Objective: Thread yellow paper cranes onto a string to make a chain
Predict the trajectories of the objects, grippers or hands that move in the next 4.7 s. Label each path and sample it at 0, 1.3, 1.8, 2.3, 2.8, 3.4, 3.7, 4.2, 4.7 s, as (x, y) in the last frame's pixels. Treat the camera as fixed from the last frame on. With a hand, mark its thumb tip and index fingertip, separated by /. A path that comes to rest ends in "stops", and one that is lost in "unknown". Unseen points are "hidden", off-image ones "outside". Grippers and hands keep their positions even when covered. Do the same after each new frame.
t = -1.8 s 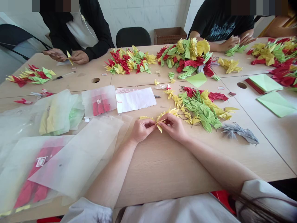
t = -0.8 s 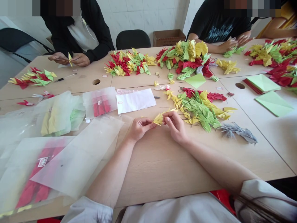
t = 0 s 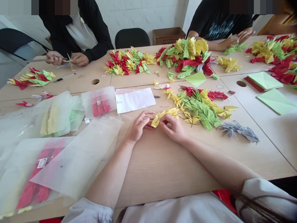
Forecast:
left hand: (153, 119)/(155, 116) (156, 121)/(156, 120) (152, 119)/(156, 116) (158, 124)/(156, 122) (157, 123)/(156, 125) (158, 124)/(157, 125) (157, 122)/(155, 123) (153, 118)/(153, 122) (152, 119)/(152, 121)
right hand: (161, 122)/(162, 125) (158, 125)/(159, 126) (159, 125)/(160, 123) (160, 123)/(162, 124) (159, 121)/(163, 126) (160, 119)/(160, 123) (157, 124)/(156, 120) (159, 123)/(160, 124) (160, 120)/(160, 118)

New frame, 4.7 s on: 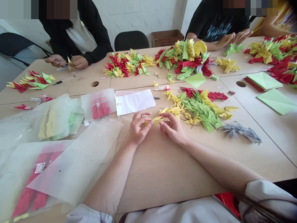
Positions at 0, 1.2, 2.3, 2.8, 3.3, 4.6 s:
left hand: (152, 121)/(153, 123) (154, 124)/(155, 128) (156, 125)/(155, 123) (156, 128)/(156, 125) stops
right hand: (161, 122)/(161, 119) (164, 117)/(166, 122) (164, 118)/(167, 121) (161, 120)/(164, 122) (162, 119)/(165, 122) (161, 124)/(162, 120)

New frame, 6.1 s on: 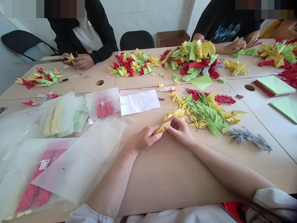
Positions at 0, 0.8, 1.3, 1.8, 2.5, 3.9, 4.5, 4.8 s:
left hand: (162, 134)/(159, 138) (162, 134)/(158, 137) (162, 134)/(158, 137) (162, 132)/(157, 136) (161, 129)/(157, 125) (156, 124)/(158, 122) (157, 123)/(158, 118) (157, 120)/(160, 122)
right hand: (164, 128)/(166, 124) (164, 128)/(167, 124) (164, 127)/(166, 124) (163, 128)/(164, 124) (170, 119)/(171, 120) (164, 126)/(163, 119) (163, 128)/(161, 121) (162, 127)/(161, 118)

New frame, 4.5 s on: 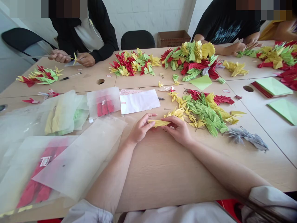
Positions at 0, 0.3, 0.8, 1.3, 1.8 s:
left hand: (156, 122)/(158, 117) (156, 119)/(159, 121) (160, 121)/(162, 126) (158, 122)/(159, 123) (160, 126)/(159, 127)
right hand: (162, 127)/(161, 120) (161, 126)/(160, 118) (161, 126)/(160, 119) (164, 122)/(165, 123) (163, 125)/(164, 128)

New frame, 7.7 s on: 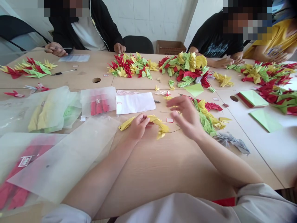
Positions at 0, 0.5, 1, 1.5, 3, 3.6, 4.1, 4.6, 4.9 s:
chain of yellow paper cranes on a string: (148, 118) (148, 117) (149, 116) (153, 116) (150, 120) (153, 118) stops
left hand: (151, 117)/(150, 119) (148, 116)/(145, 118) (144, 113)/(141, 117) (151, 117)/(149, 117) (153, 119)/(153, 121) (155, 122)/(154, 116) (153, 122)/(154, 119) (155, 121)/(154, 122) (154, 119)/(151, 123)
right hand: (161, 120)/(163, 107) (160, 123)/(159, 120) (163, 120)/(164, 121) (171, 112)/(169, 110) (155, 123)/(154, 116) (158, 120)/(156, 120) (156, 122)/(155, 121) (158, 120)/(157, 121) (159, 120)/(156, 113)

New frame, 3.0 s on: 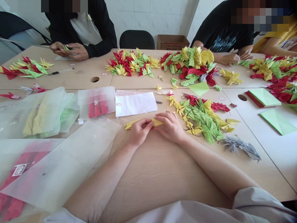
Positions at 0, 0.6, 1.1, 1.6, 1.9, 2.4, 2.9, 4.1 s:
left hand: (155, 122)/(155, 123) (157, 126)/(156, 119) (155, 125)/(156, 122) (158, 125)/(156, 125) (156, 122)/(153, 126) (154, 120)/(152, 123) (153, 120)/(154, 120) (158, 128)/(159, 122)
right hand: (157, 126)/(156, 119) (160, 123)/(159, 123) (158, 126)/(158, 124) (160, 123)/(160, 124) (162, 124)/(158, 116) (165, 120)/(162, 116) (164, 121)/(160, 120) (159, 123)/(159, 122)

